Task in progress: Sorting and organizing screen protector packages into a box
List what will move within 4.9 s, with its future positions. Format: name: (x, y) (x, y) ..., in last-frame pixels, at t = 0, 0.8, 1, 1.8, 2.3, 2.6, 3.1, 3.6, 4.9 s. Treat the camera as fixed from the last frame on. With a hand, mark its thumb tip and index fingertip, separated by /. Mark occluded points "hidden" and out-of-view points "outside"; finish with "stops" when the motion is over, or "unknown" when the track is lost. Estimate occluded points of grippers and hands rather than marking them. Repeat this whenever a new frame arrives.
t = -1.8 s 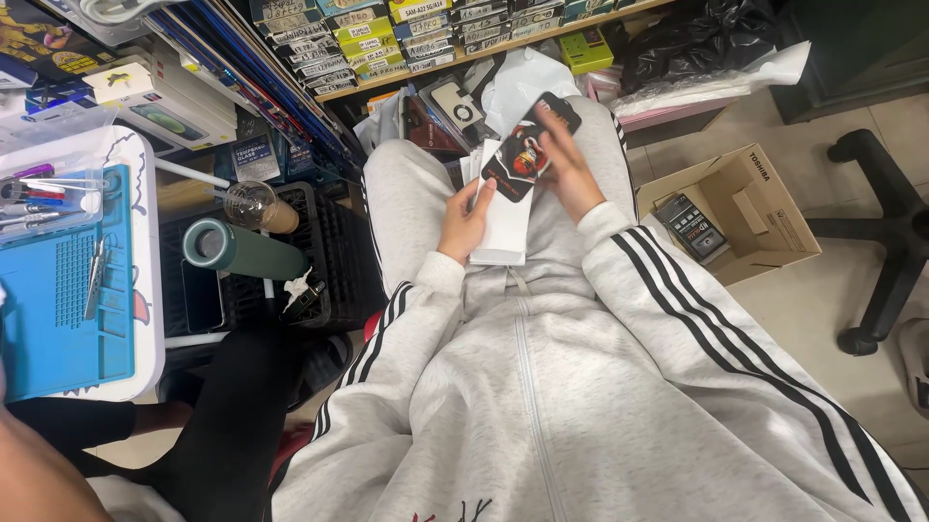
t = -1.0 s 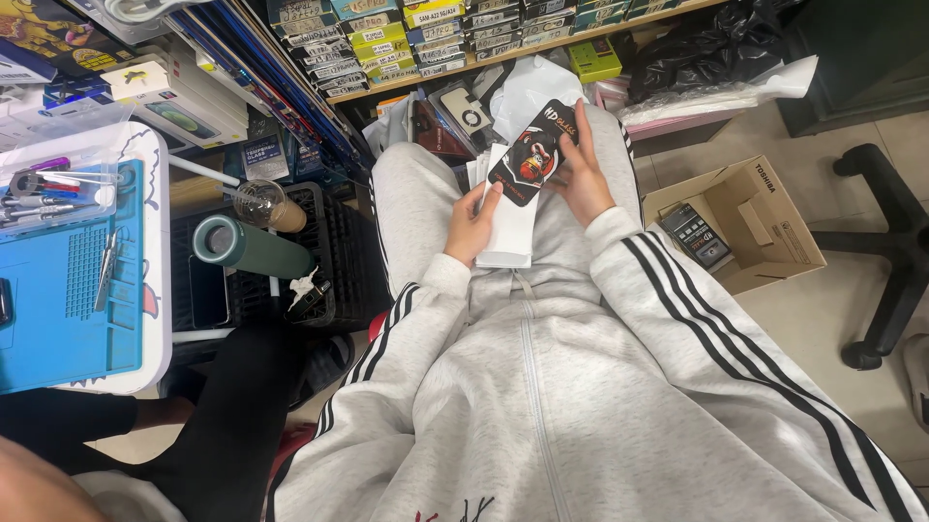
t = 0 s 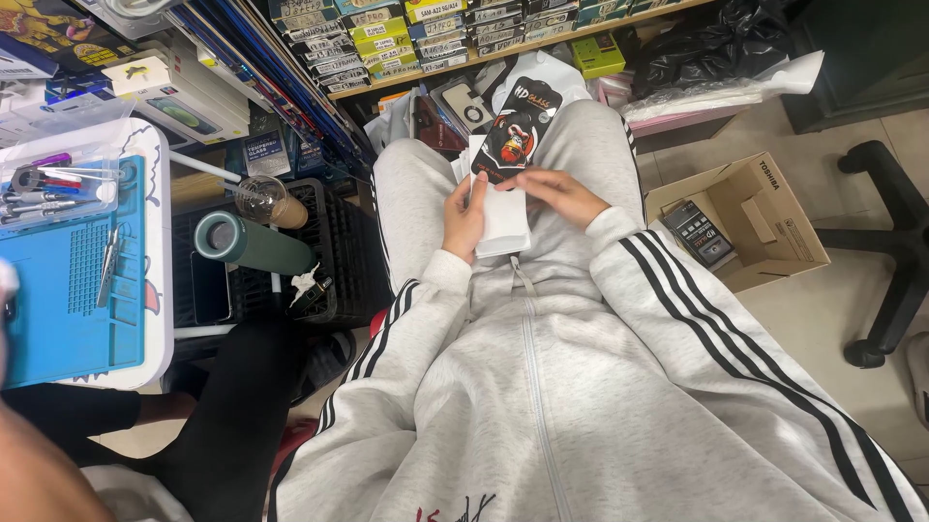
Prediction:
black HD Glass screen protector: (517, 132) (538, 149) (544, 152) (546, 149) (557, 125) (550, 138) (544, 154) (536, 159) hidden
stack of white sleeves: (493, 210) (497, 219) (497, 221) (489, 170) (488, 169) (489, 170) (493, 173) (490, 172) (483, 171)
white protector sleeve: (502, 204) (512, 215) (513, 217) (510, 222) (515, 227) (517, 229) (517, 235) (513, 234) (515, 210)
left hand: (491, 173)/(494, 166) (507, 181)/(511, 175) (504, 184)/(514, 184) (496, 183)/(503, 182) (515, 185)/(517, 181) (516, 183)/(521, 185) (515, 191)/(524, 202) (511, 187)/(522, 192) (486, 174)/(503, 176)
right hand: (517, 175)/(499, 176) (538, 144)/(529, 124) (572, 127)/(602, 93) (547, 143)/(549, 134) (567, 131)/(566, 126) (558, 138)/(555, 129) (559, 144)/(572, 107) (554, 146)/(559, 114) (537, 163)/(531, 144)

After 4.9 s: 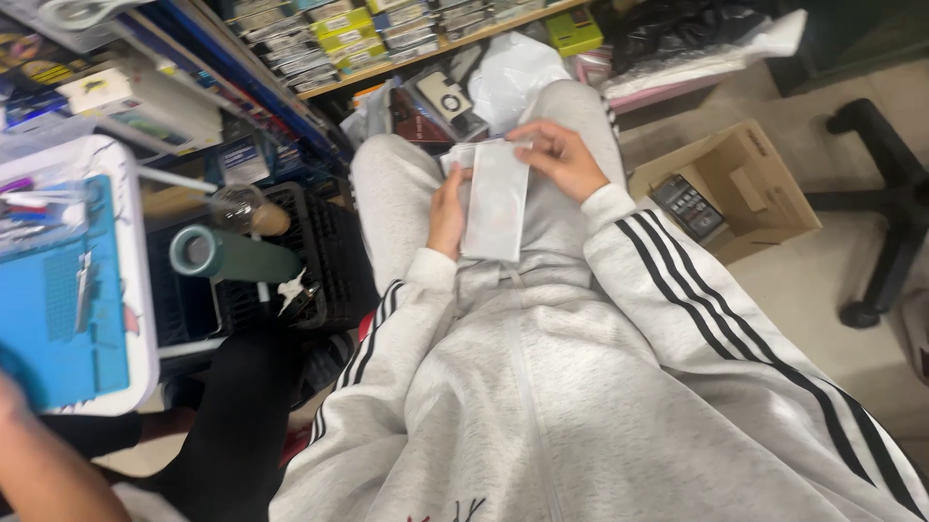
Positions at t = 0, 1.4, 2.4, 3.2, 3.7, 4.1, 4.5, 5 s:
black HD Glass screen protector: hidden hidden hidden hidden (512, 146) (518, 128) (522, 117) (506, 140)
stack of white sleeves: (462, 162) (507, 214) (478, 198) (460, 175) (468, 177) (464, 173) (463, 173) (476, 214)
white protector sleeve: (496, 200) (662, 223) hidden hidden hidden hidden hidden hidden
white protector sleeve: hidden (510, 219) (484, 197) (494, 202) (495, 209) (495, 207) (492, 208) (489, 213)
left hand: (464, 166)/(483, 166) (518, 204)/(525, 192) (484, 184)/(464, 150) (480, 179)/(480, 174) (503, 193)/(501, 188) (499, 186)/(498, 185) (496, 185)/(495, 183) (484, 178)/(487, 177)
right hand: (515, 150)/(507, 131) (676, 260)/(683, 254) (501, 166)/(510, 152) (520, 144)/(515, 143) (529, 134)/(524, 139) (533, 125)/(538, 144) (539, 123)/(540, 135) (522, 131)/(521, 138)

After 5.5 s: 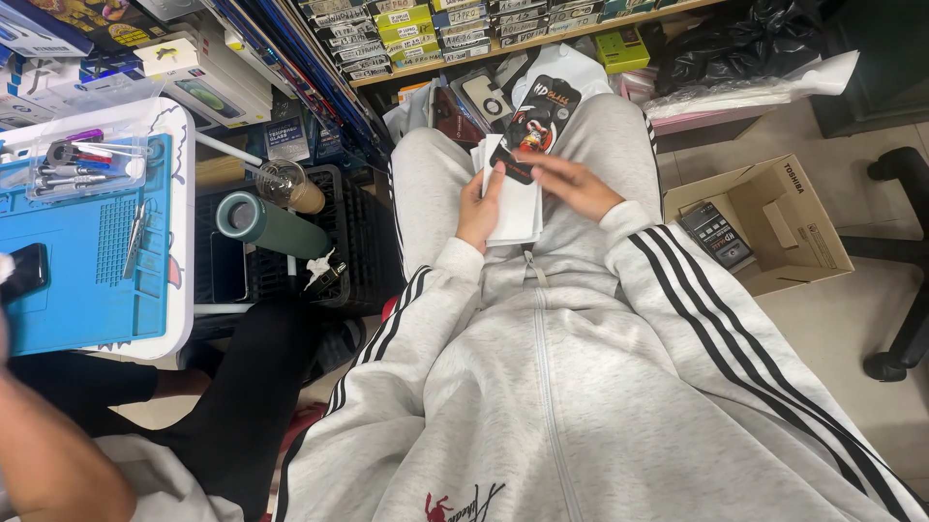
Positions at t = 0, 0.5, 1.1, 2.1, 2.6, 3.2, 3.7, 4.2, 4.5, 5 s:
black HD Glass screen protector: (534, 129) (552, 140) (554, 144) (547, 138) (534, 131) (550, 142) (542, 134) (548, 140) (557, 144) (557, 142)
right hand: (531, 169)/(515, 154) (574, 127)/(589, 92) (578, 127)/(590, 94) (532, 169)/(514, 159) (535, 162)/(521, 148) (575, 127)/(594, 95) (539, 155)/(525, 143) (524, 184)/(509, 161) (565, 129)/(567, 101) (525, 183)/(509, 162)

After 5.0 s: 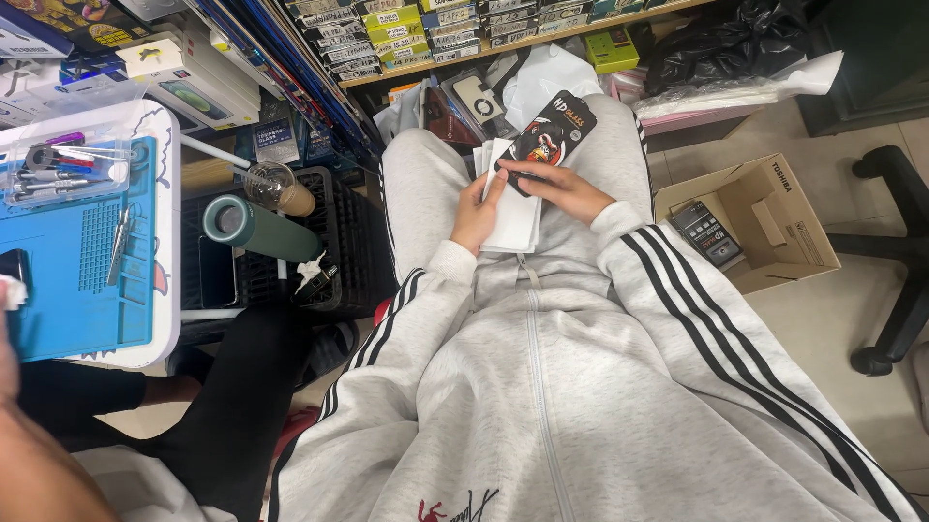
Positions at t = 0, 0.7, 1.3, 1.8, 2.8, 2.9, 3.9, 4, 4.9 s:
black HD Glass screen protector: (547, 142) (555, 134) (697, 96) (636, 78) (595, 96) (591, 102) hidden hidden hidden
stack of white sleeves: (505, 204) (510, 202) (515, 105) (532, 134) (535, 145) (533, 144) (529, 147) (528, 143) (545, 161)
white protector sleeve: (515, 207) (522, 201) (545, 127) (554, 157) (554, 175) (553, 174) (553, 145) (556, 140) (696, 274)
left hand: (509, 169)/(516, 168) (518, 169)/(523, 165) (534, 121)/(541, 128) (548, 159)/(549, 173) (546, 171)/(551, 178) (543, 170)/(550, 178) (533, 170)/(540, 177) (531, 166)/(540, 176) (557, 162)/(556, 158)
right hand: (516, 184)/(500, 162) (559, 130)/(558, 128) (702, 99)/(703, 101) (641, 90)/(643, 81) (596, 105)/(633, 51) (597, 105)/(628, 56) (578, 124)/(575, 111) (581, 122)/(580, 108) (709, 284)/(711, 281)

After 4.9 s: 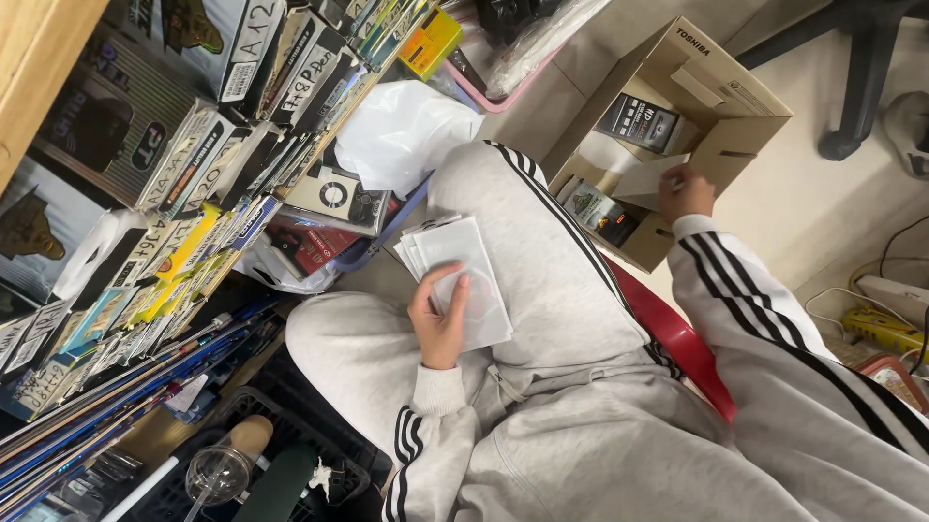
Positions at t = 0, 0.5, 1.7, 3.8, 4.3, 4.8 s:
stack of white sleeves: (453, 281) (455, 281) (464, 268) hidden hidden (468, 302)
white protector sleeve: (647, 181) (650, 186) (664, 200) hidden hidden hidden
left hand: (465, 274)/(461, 266) (468, 274)/(462, 266) (470, 272)/(431, 239) outside unknown
right hand: (665, 181)/(665, 176) (643, 201)/(650, 192) (468, 265)/(471, 220) outside (696, 494)/(634, 485) (502, 309)/(501, 279)

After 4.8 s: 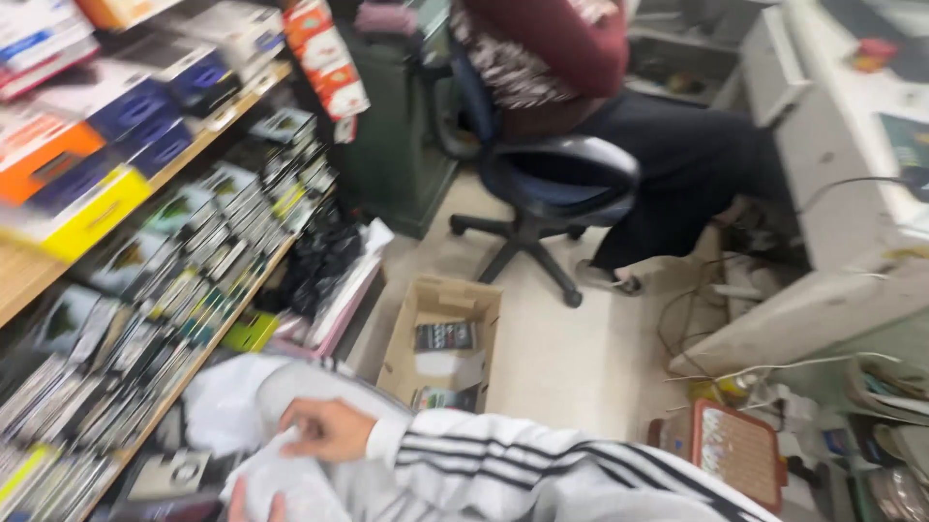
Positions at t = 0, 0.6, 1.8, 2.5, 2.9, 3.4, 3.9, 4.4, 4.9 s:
black HD Glass screen protector: hidden hidden (281, 403) (237, 446) (252, 439) (256, 438) (240, 446) (226, 451) (240, 445)
stack of white sleeves: (283, 486) (304, 469) (297, 504) (274, 516) (290, 508) (293, 509) (274, 516) (270, 516) (278, 512)
left hand: (282, 497)/(242, 481) (289, 470)/(278, 465) (274, 479)/(292, 487) (242, 492)/(268, 503) (259, 492)/(280, 488) (258, 491)/(281, 491) (235, 495)/(265, 497) (230, 496)/(256, 497) (243, 492)/(269, 496)
right hand: (284, 450)/(282, 429) (288, 386)/(289, 393) (286, 372)/(282, 368) (258, 486)/(237, 494) (255, 464)/(229, 447) (255, 425)/(236, 401) (262, 424)/(242, 410) (254, 456)/(240, 468) (248, 491)/(233, 501)

